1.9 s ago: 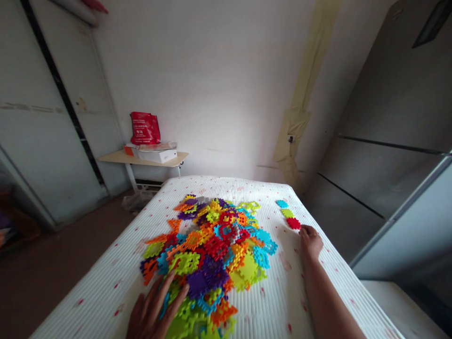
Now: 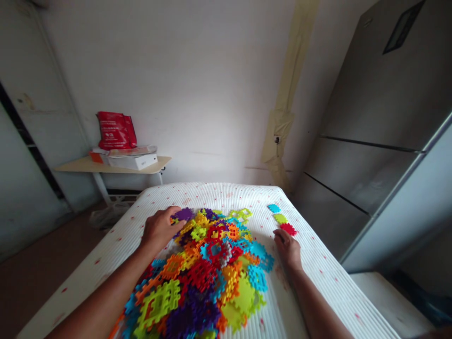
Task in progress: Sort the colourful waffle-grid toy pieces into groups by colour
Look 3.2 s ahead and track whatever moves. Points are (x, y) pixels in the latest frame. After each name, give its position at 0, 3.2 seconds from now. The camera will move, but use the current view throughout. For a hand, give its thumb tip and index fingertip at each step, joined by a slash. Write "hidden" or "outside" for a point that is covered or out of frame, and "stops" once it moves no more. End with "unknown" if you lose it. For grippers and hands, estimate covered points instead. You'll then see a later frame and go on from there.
purple gear-shaped toy piece: (184, 215) (294, 243)
right hand: (277, 236)/(273, 235) (299, 233)/(302, 233)

